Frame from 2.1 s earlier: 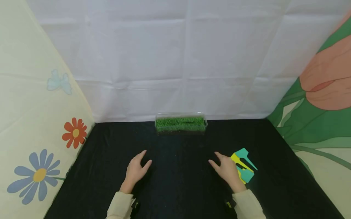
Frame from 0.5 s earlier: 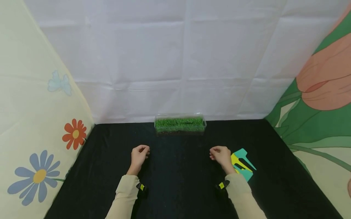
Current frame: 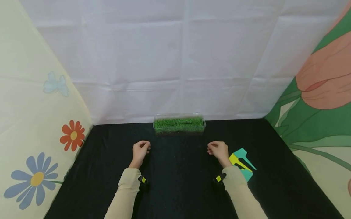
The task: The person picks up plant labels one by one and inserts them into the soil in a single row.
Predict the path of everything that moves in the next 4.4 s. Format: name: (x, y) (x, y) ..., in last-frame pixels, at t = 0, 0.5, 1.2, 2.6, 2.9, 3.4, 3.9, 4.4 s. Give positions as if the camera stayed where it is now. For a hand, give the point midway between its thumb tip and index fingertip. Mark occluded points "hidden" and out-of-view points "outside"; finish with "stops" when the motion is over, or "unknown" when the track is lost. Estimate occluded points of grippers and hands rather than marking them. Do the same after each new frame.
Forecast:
left hand: (157, 143) (156, 132) (160, 127) (162, 129) (162, 129) (161, 131) stops
right hand: (216, 145) (214, 136) (212, 126) (212, 127) (212, 127) (212, 129) (213, 131) (213, 134)

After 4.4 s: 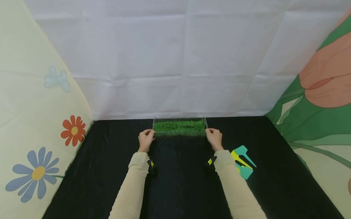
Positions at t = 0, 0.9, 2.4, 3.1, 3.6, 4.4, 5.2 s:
clear plastic tray with green grass: (180, 127) (180, 129) (180, 132) (179, 133) (180, 134) (180, 136) (180, 138)
left hand: (161, 131) (161, 132) (160, 137) (160, 137) (160, 138) (160, 141) (160, 143)
right hand: (214, 132) (213, 131) (214, 134) (214, 135) (215, 136) (215, 138) (216, 141)

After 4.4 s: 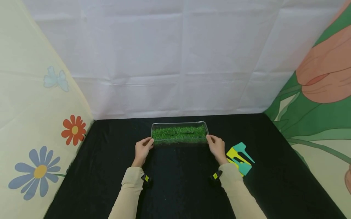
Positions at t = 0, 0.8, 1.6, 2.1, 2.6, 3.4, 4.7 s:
clear plastic tray with green grass: (179, 134) (179, 136) (180, 138) (180, 139) stops
left hand: (160, 139) (160, 141) (159, 143) (159, 145) stops
right hand: (214, 136) (214, 138) (215, 140) stops

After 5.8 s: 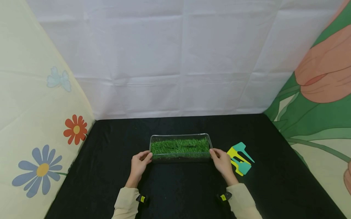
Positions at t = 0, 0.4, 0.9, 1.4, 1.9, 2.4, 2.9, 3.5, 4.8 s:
left hand: (158, 153) (158, 153) (158, 153) (158, 155) (158, 156) (154, 154) (150, 154) stops
right hand: (217, 150) (217, 150) (218, 149) (218, 151) (218, 152) (221, 149) (230, 143) (234, 142) (246, 139)

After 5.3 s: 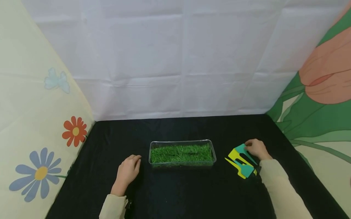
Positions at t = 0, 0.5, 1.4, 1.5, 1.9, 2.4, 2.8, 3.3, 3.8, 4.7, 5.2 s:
teal T-shaped plant label: (242, 150) (243, 150) (242, 151) (242, 150) (243, 150) (243, 150) (241, 147) (238, 144) (236, 142) (234, 141) (228, 138)
right hand: (253, 147) (252, 146) (253, 145) (253, 145) (252, 143) (253, 143) (252, 140) (251, 138) (250, 138) (248, 137) (243, 133)

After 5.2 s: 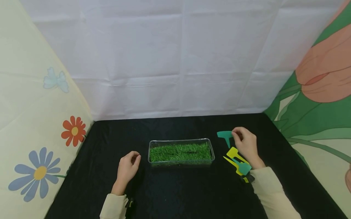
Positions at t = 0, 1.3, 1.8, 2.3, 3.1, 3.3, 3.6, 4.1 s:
teal T-shaped plant label: (226, 136) (211, 137) (210, 137) stops
left hand: (147, 156) (159, 149) (170, 145) (177, 143) (192, 140) (195, 140) (200, 139) (209, 139)
right hand: (240, 132) (223, 133) (222, 133) stops

